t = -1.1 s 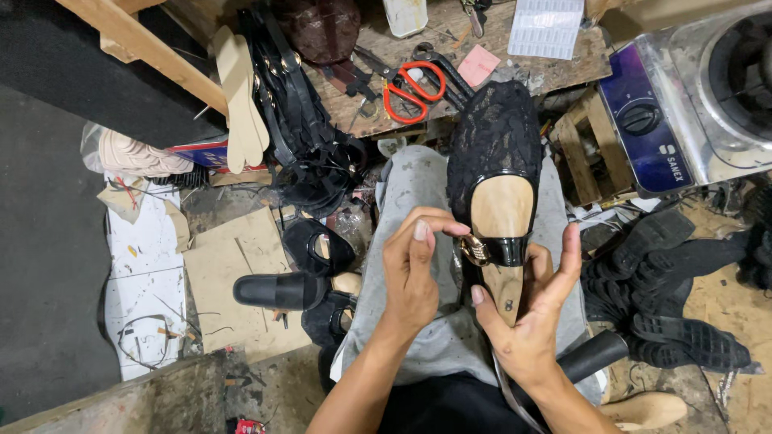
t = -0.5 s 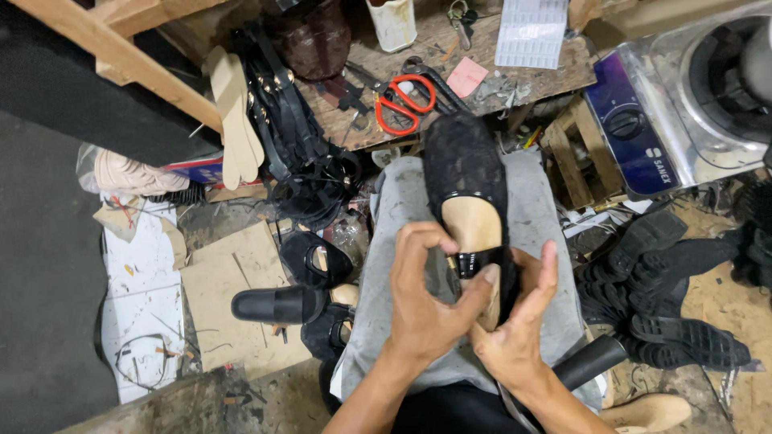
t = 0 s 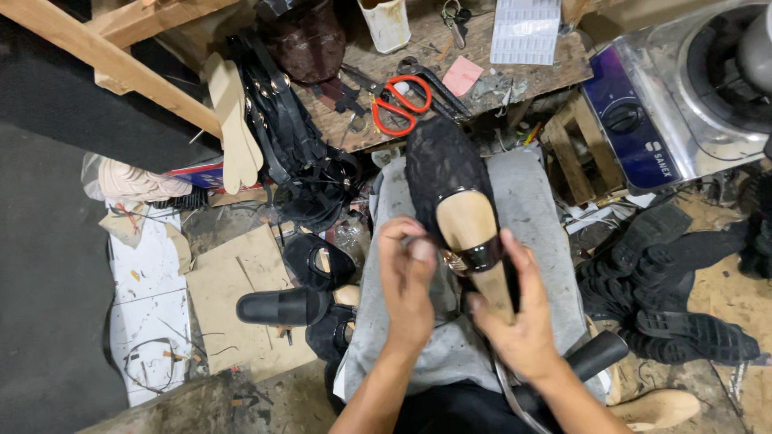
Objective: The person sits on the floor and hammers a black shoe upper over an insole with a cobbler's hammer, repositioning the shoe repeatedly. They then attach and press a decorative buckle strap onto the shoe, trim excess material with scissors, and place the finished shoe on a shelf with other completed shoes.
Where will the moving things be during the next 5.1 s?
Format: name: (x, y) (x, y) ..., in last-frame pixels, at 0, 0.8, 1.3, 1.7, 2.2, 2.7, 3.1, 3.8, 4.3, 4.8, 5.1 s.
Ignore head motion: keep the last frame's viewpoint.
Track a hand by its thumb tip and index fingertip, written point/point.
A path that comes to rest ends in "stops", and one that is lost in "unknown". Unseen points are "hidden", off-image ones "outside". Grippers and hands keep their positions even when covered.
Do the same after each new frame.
black lace shoe with gold buckle on a last: (461, 215) (464, 254) (445, 230) (404, 236) (446, 244) (454, 236) (467, 238) (422, 217) (436, 201) (460, 200) (464, 217)
left hand: (426, 245)/(419, 228) (410, 276)/(395, 207) (371, 238)/(415, 203) (354, 232)/(434, 216) (383, 243)/(411, 200) (469, 284)/(440, 262) (472, 288)/(441, 268) (414, 226)/(411, 202) (425, 211)/(388, 162) (413, 200)/(398, 175) (404, 229)/(397, 206)
right hand: (475, 302)/(518, 238) (537, 255)/(512, 244) (515, 251)/(516, 224) (445, 326)/(471, 237) (502, 292)/(465, 265) (525, 279)/(479, 269) (529, 291)/(497, 272) (481, 301)/(513, 231) (518, 251)/(550, 196) (562, 234)/(589, 208) (575, 232)/(574, 211)

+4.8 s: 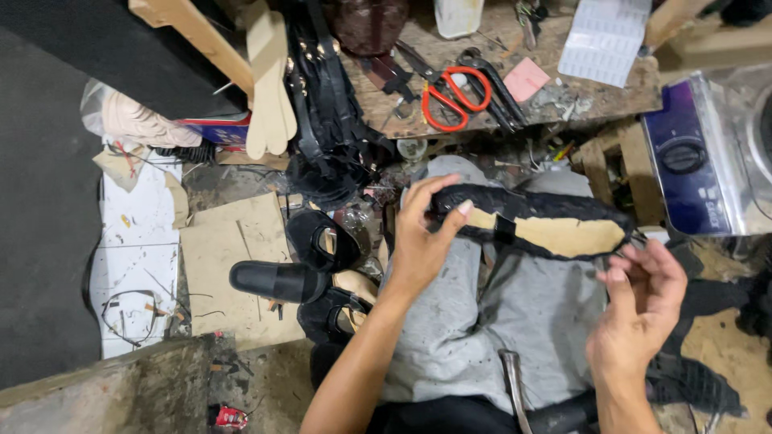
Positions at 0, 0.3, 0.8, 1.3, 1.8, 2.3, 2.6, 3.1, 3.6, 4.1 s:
black lace shoe with gold buckle on a last: (531, 223) (526, 240) (537, 270) (569, 253) outside outside outside outside stops
left hand: (466, 209)/(455, 179) (454, 239)/(448, 212) (467, 279)/(467, 277) (513, 313)/(534, 301) (486, 250)/(500, 237) (491, 259)/(499, 248) (474, 258)/(486, 250) (471, 256)/(485, 248) (504, 216)/(522, 201) (514, 256)/(510, 247)
right hand: (612, 272)/(647, 250) (620, 269)/(621, 247) (618, 266)/(618, 245) (541, 274)/(575, 245) (732, 88)/outside outside outside (519, 183)/(515, 173) (563, 108)/(558, 97) outside

